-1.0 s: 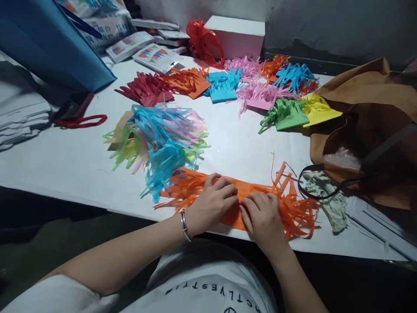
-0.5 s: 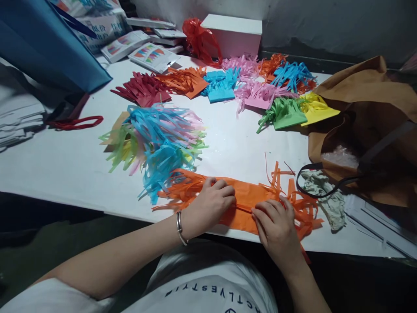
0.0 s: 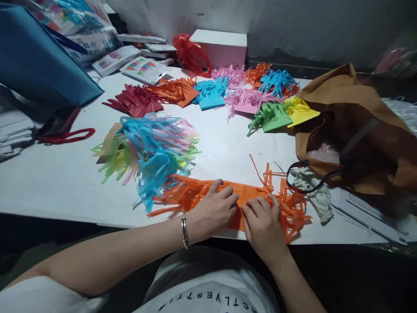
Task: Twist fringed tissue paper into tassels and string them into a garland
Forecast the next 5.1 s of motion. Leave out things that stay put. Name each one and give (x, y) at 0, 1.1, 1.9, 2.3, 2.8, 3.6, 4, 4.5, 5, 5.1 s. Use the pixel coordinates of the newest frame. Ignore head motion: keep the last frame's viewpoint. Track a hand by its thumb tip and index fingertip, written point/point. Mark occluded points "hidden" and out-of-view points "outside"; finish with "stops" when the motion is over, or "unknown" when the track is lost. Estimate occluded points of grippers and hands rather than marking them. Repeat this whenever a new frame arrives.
orange fringed tissue tassel: (240, 207) (304, 245) (304, 227) (304, 224) (303, 221) (265, 259) (253, 253) (243, 257) (116, 124) (110, 138)
left hand: (234, 205)/(228, 209) (334, 265)/(324, 259) (342, 208)/(335, 212) (328, 148)/(323, 153) (343, 135)/(336, 136) (269, 226)/(263, 221) (254, 237)/(258, 235) (248, 238)/(246, 239) (88, 139)/(25, 103) (162, 176)/(162, 159)
right hand: (244, 210)/(240, 208) (376, 284)/(342, 256) (336, 217)/(324, 210) unknown

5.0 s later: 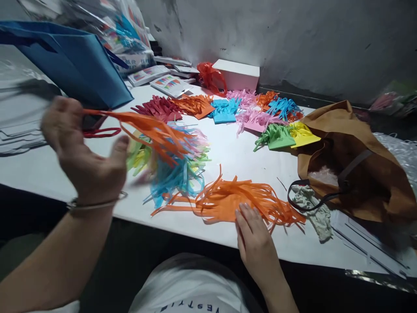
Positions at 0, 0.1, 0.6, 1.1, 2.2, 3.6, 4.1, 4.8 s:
orange fringed tissue tassel: (147, 129) (143, 139) (134, 157) stops
orange fringed tissue tassel: (231, 202) (231, 202) (232, 206) (236, 209) (239, 209) (240, 213) (236, 210) (241, 211)
left hand: (135, 138)/(105, 109) (184, 175)/(189, 161) (224, 194)/(225, 180) (223, 211)/(226, 216) (230, 207)/(231, 205) (228, 204)/(225, 208) (226, 201)/(224, 205) (230, 201)/(228, 205)
right hand: (244, 226)/(236, 211) (245, 222)/(235, 209) (245, 227)/(237, 220) (248, 222)/(244, 223) (244, 217)/(238, 209) (252, 214)/(250, 217) (245, 211)/(240, 211) (251, 208)/(250, 213)

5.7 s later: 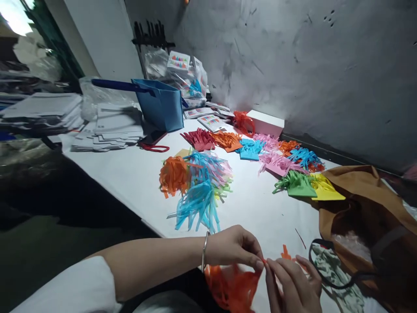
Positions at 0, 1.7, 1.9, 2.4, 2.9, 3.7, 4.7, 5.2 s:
orange fringed tissue tassel: (251, 276) (301, 273) (303, 282) (311, 308) (285, 304) (283, 305) (288, 307) (283, 307)
left hand: (268, 272)/(263, 269) (369, 237)/(363, 232) (369, 234)/(360, 231) (314, 246)/(311, 240) (295, 247)/(289, 239) (277, 248)/(275, 247) (287, 266)/(282, 263) (277, 271)/(279, 273)
right hand: (269, 267)/(266, 264) (322, 280)/(306, 275) (325, 282)/(311, 278) (337, 297)/(325, 291) (304, 283)/(295, 285) (301, 284)/(292, 285) (298, 288)/(290, 282) (283, 289)/(276, 291)

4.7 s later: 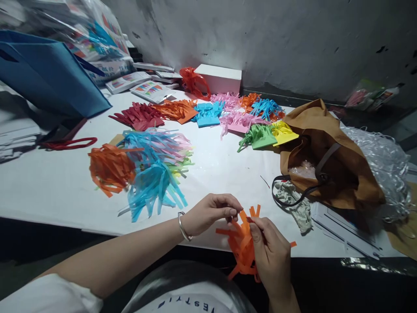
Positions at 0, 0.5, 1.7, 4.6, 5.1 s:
orange fringed tissue tassel: (244, 243) (242, 247) (241, 250) (135, 156) (135, 156)
dark red fringed tissue stack: (139, 116) (139, 116) (139, 116) (151, 123) (171, 128)
left hand: (240, 214)/(239, 212) (233, 221)/(236, 222) (231, 230)/(232, 231) (144, 116)/(142, 113) unknown
right hand: (253, 226)/(246, 224) (242, 232)/(236, 236) (237, 235)/(232, 241) unknown

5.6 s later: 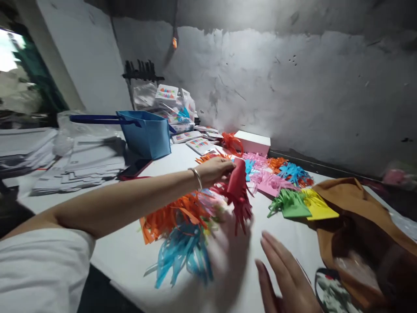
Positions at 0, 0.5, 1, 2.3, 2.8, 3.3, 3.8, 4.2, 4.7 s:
dark red fringed tissue stack: (238, 191) (264, 281) (261, 280) (260, 280) (262, 278) (268, 275) (268, 275) (266, 272) (262, 271)
left hand: (238, 166)/(234, 172) (265, 231)/(262, 234) (239, 237)/(238, 232) (241, 253)/(245, 241) (238, 257)/(245, 245) (239, 255)/(247, 245) (239, 253)/(245, 243) (238, 254)/(245, 247) (238, 257)/(245, 249)
right hand: (256, 262)/(260, 237) (254, 264)/(257, 246) (250, 259)/(243, 260) (248, 255)/(251, 250) (250, 256)/(247, 261) (356, 305)/(346, 296) (347, 299)/(352, 288) (249, 257)/(240, 246) (255, 258)/(247, 250)

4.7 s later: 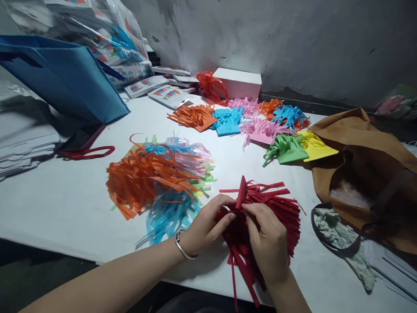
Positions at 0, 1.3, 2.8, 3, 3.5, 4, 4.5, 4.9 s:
dark red fringed tissue stack: (261, 224) (265, 228) (258, 229) (259, 229) (259, 233) stops
left hand: (232, 215)/(239, 206) (233, 211)/(240, 206) (233, 217)/(238, 208) (233, 217)/(239, 208) (232, 214)/(239, 209) (233, 214)/(239, 208) (233, 213)/(238, 208) (227, 217)/(238, 215)
right hand: (252, 213)/(241, 208) (338, 226)/(333, 227) (250, 212)/(242, 211) (250, 212)/(243, 214) (248, 211)/(246, 210) (251, 216)/(245, 206) (249, 213)/(252, 221) (249, 211)/(245, 219)

